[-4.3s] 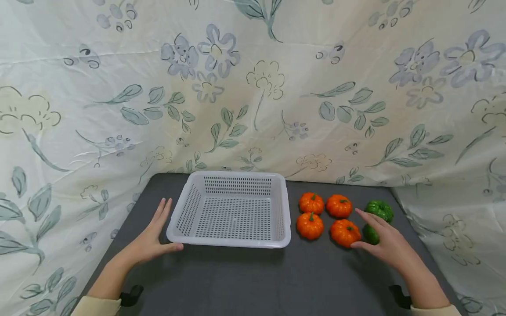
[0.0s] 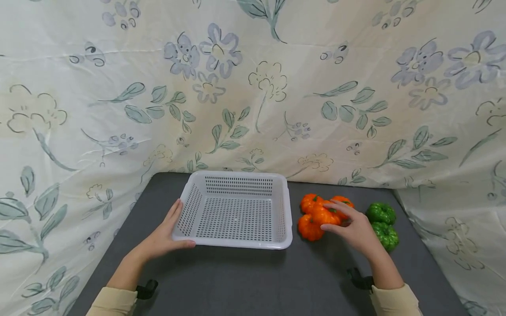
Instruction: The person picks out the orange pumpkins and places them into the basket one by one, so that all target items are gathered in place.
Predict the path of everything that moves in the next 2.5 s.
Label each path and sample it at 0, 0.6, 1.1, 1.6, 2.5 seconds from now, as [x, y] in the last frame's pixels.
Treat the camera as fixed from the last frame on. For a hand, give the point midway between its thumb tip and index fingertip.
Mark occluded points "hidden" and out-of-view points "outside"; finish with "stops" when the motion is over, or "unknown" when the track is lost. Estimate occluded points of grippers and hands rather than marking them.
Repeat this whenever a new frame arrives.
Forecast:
small orange pumpkin: [326, 215] [318, 211] [310, 206] [304, 203] [282, 197]
right hand: [326, 216] [317, 211] [309, 208] [302, 205] [280, 200]

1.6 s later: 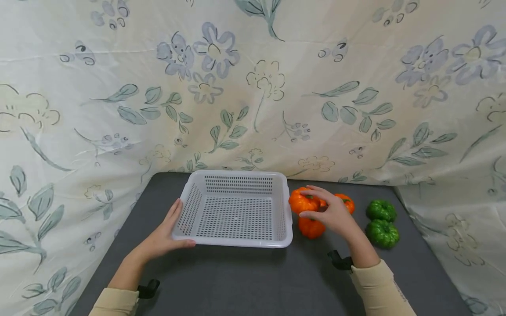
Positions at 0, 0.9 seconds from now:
small orange pumpkin: [304, 201] [282, 196]
right hand: [302, 203] [280, 198]

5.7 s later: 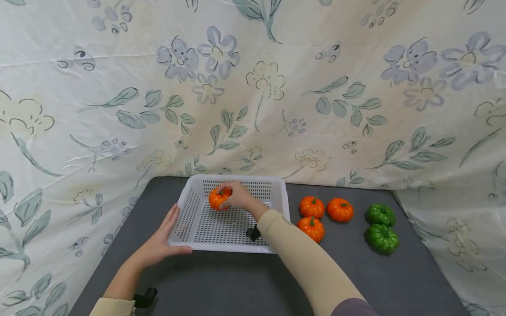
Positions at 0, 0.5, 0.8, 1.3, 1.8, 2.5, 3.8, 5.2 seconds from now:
right hand: [219, 202] [219, 204] [221, 207] [221, 204] [214, 200] [217, 189] [236, 179] [285, 177]

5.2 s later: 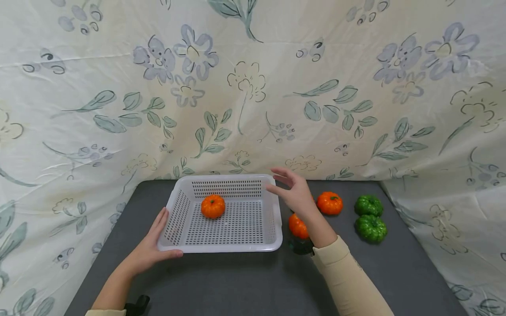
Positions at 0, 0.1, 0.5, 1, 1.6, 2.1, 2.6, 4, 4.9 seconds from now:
small orange pumpkin: [330, 204] [330, 204] [330, 204] [330, 204] [330, 204] [330, 204] [330, 204] [321, 205] [313, 199]
right hand: [271, 178] [274, 178] [287, 182] [301, 183] [320, 184] [331, 188] [332, 192] [329, 196] [326, 188]

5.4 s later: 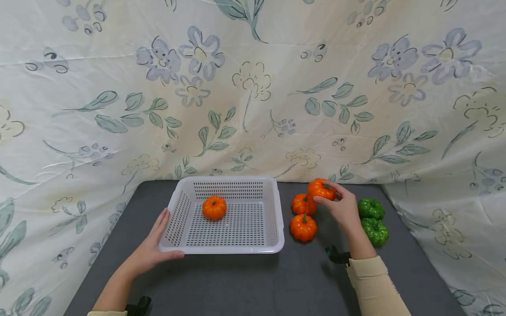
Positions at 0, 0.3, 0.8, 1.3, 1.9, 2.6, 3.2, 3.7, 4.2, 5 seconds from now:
small orange pumpkin: [322, 191] [316, 191] [305, 189] [295, 189] [282, 189] [264, 184] [251, 185] [238, 193] [234, 200] [234, 217]
right hand: [322, 188] [316, 189] [305, 188] [294, 188] [280, 189] [262, 184] [248, 187] [237, 194] [233, 202] [236, 216]

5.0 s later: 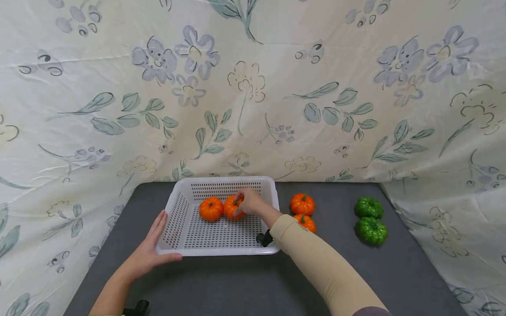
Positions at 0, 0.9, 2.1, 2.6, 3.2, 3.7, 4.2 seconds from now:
right hand: [236, 208] [238, 203] [245, 195] [257, 196] [274, 199] [289, 203] [300, 209]

